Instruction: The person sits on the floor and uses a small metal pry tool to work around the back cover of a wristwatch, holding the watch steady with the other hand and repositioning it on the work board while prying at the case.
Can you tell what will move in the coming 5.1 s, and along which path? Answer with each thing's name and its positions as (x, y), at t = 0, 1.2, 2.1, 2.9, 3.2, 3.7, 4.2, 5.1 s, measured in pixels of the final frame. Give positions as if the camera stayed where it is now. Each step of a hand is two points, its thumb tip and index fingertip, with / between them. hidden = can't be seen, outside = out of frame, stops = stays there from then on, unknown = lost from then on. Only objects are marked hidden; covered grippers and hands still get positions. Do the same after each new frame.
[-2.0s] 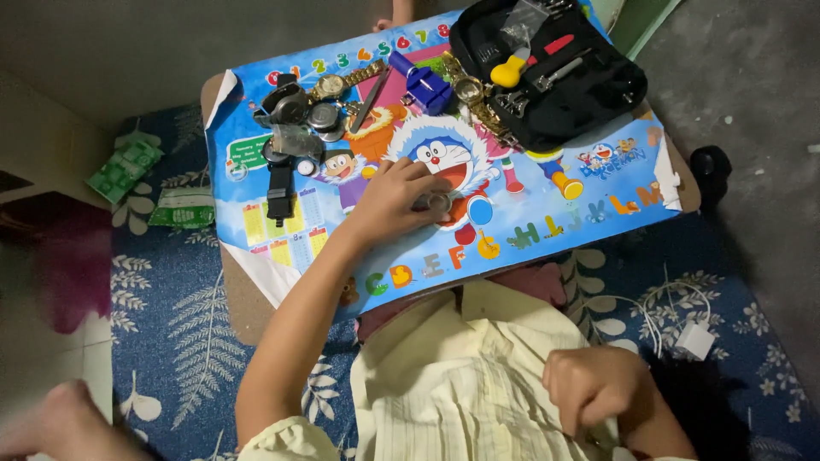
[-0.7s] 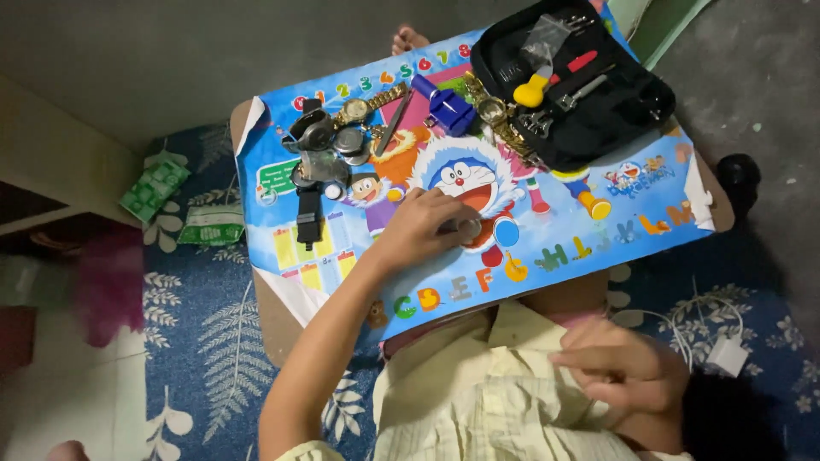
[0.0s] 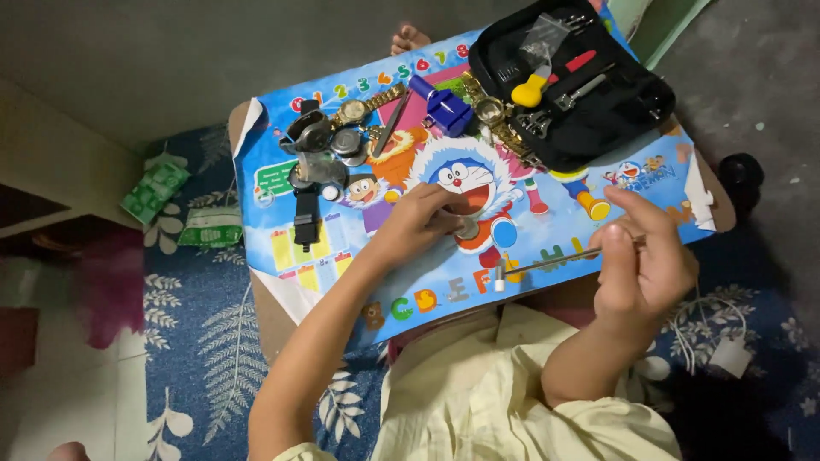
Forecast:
small round silver watch case: (466, 228) (462, 229) (375, 217) hidden hidden hidden (380, 235) (418, 226)
small metal watchmaker's hammer: (564, 260) (546, 226) (441, 190) hidden hidden hidden (431, 207) (476, 241)
left hand: (459, 224)/(466, 208) (463, 237)/(478, 194) (376, 232)/(364, 188) (300, 289)/(295, 259) (376, 262)/(383, 236) (436, 236)/(449, 222) (383, 251)/(383, 210) (419, 237)/(423, 208)
right hand: (617, 228)/(619, 191) (611, 228)/(574, 237) (456, 160)/(442, 178) unknown

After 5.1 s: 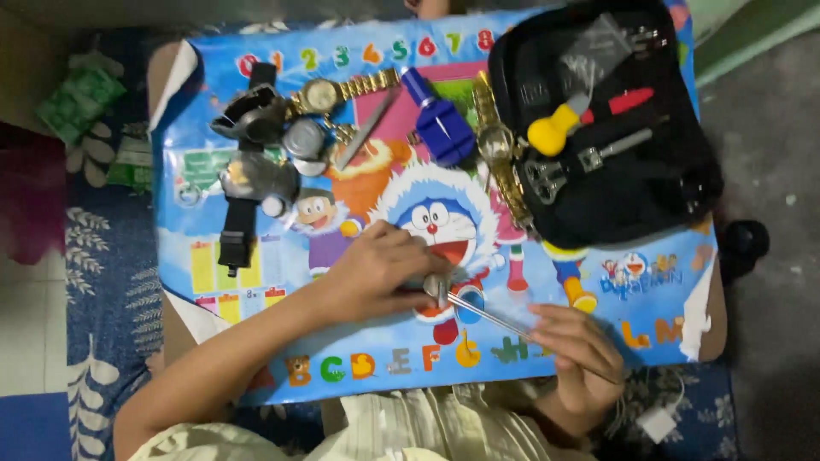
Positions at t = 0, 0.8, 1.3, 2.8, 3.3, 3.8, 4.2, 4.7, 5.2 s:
small round silver watch case: (434, 287) (441, 288) (448, 296) (451, 290) (450, 290) (450, 283) (456, 297) (458, 298) (464, 294)
small metal watchmaker's hammer: (502, 323) (516, 331) (532, 336) (523, 331) (518, 342) (540, 336) (552, 333) (557, 320) (555, 315)
left hand: (432, 299)/(447, 265) (440, 316)/(453, 269) (451, 316)/(455, 283) (445, 306)/(458, 283) (445, 305)/(455, 282) (445, 297)/(456, 275) (444, 293)/(469, 278) (446, 291)/(461, 277) (451, 295)/(455, 289)
right hand: (548, 356)/(531, 340) (556, 365)/(542, 345) (574, 377)/(553, 347) (558, 378)/(543, 358) (550, 387)/(532, 361) (571, 374)/(555, 352) (586, 358)/(567, 336) (590, 338)/(570, 320) (578, 326)/(561, 305)

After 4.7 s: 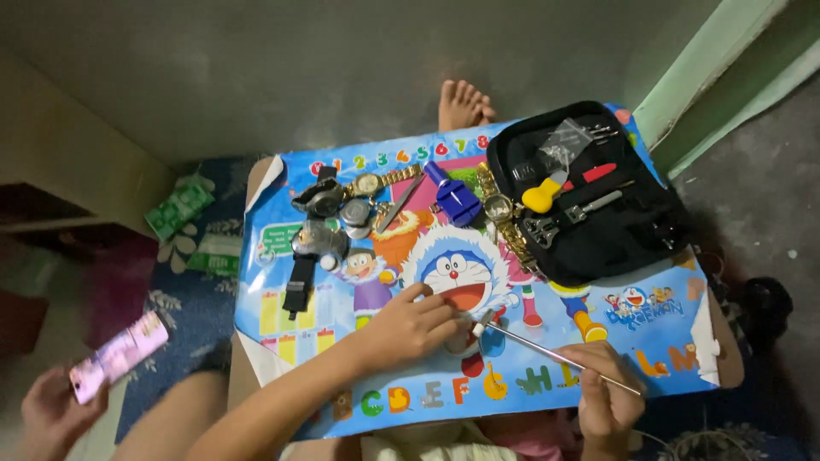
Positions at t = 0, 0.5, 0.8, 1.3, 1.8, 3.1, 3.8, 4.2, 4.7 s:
small round silver watch case: (463, 336) (467, 330) (469, 340) (472, 332) (472, 335) (475, 348) (474, 327) (474, 319) (469, 307)
small metal watchmaker's hammer: (553, 355) (552, 350) (551, 339) (561, 331) (563, 321) (562, 330) (551, 315) (546, 330) (545, 335)
left hand: (452, 331)/(463, 317) (456, 333)/(458, 326) (459, 341)/(470, 338) (466, 353)/(470, 339) (456, 350)/(466, 348) (468, 371)/(470, 351) (471, 355)/(465, 339) (469, 349)/(475, 327) (463, 323)/(466, 305)
right hand: (584, 368)/(566, 355) (573, 358)/(556, 342) (573, 346)/(557, 330) (586, 338)/(568, 323) (594, 327)/(572, 315) (599, 334)/(574, 323) (589, 321)/(565, 315) (572, 341)/(551, 330) (573, 359)/(554, 338)

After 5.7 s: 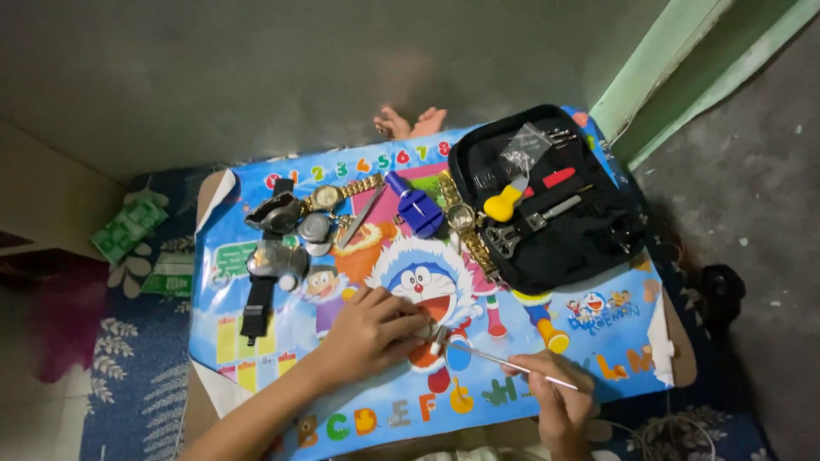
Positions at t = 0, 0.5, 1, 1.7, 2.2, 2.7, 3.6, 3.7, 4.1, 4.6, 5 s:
small round silver watch case: (428, 332) (424, 336) (422, 349) (408, 351) (407, 349) (411, 349) (404, 351) (405, 350) (408, 348) (406, 349) (401, 359)
small metal watchmaker's hammer: (506, 365) (502, 356) (506, 366) (492, 363) (486, 373) (523, 350) (497, 388) (493, 385) (469, 379) (455, 388) (468, 395)
left hand: (418, 342)/(428, 321) (417, 347)/(425, 326) (420, 352)/(421, 331) (417, 360)/(419, 328) (412, 353)/(417, 309) (389, 351)/(388, 324) (401, 354)/(409, 333) (400, 354)/(409, 333) (403, 357)/(411, 327) (408, 358)/(410, 327) (412, 383)/(411, 299)
right hand: (531, 378)/(510, 362) (527, 375)/(506, 353) (543, 376)/(513, 358) (528, 390)/(501, 364) (513, 394)/(494, 373) (541, 373)/(521, 349) (515, 420)/(519, 387) (512, 416)/(516, 398) (485, 408)/(488, 399) (473, 410)/(476, 408) (491, 435)/(494, 425)

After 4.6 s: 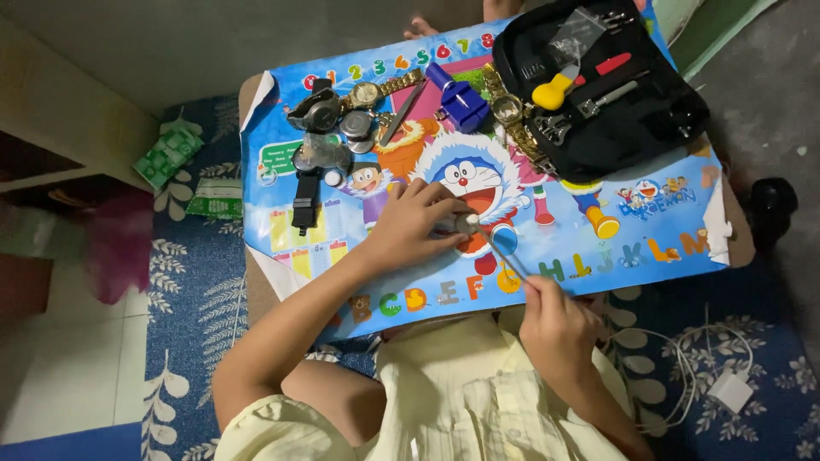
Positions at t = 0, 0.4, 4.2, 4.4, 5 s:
small metal watchmaker's hammer: (511, 265) (526, 267) (541, 263) (536, 256) (539, 255)
left hand: (465, 238)/(466, 211) (472, 255)/(468, 181) unknown
right hand: (530, 284)/(533, 282) (549, 302)/(553, 291) (554, 278)/(551, 278) (553, 272)/(549, 273) (554, 270)/(551, 269)

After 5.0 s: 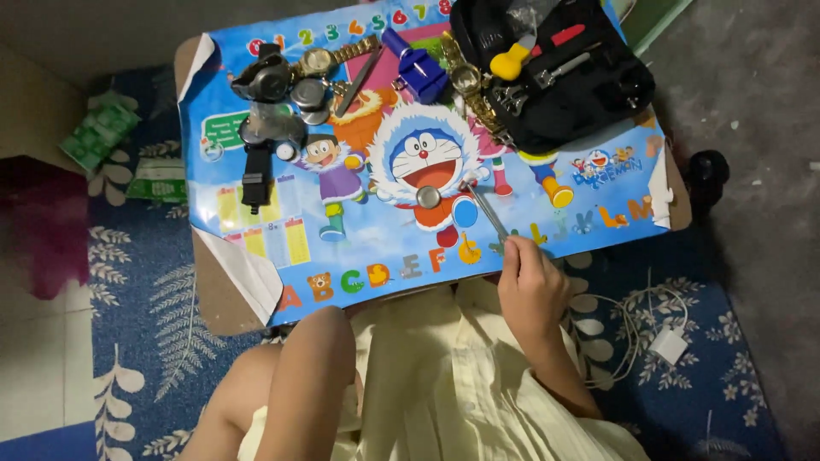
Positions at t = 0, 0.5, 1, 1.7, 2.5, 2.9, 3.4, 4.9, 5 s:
small metal watchmaker's hammer: (496, 224) (485, 221) (477, 224) (479, 228) (508, 263) (488, 249) (517, 195) (480, 233) (479, 230)
right hand: (511, 238)/(508, 238) (501, 237)/(499, 236) (489, 233)/(484, 226) (497, 249)/(495, 230) (513, 276)/(518, 261) (501, 267)/(499, 259) (524, 216)/(525, 208) (500, 259)/(498, 243) (502, 260)/(498, 242)

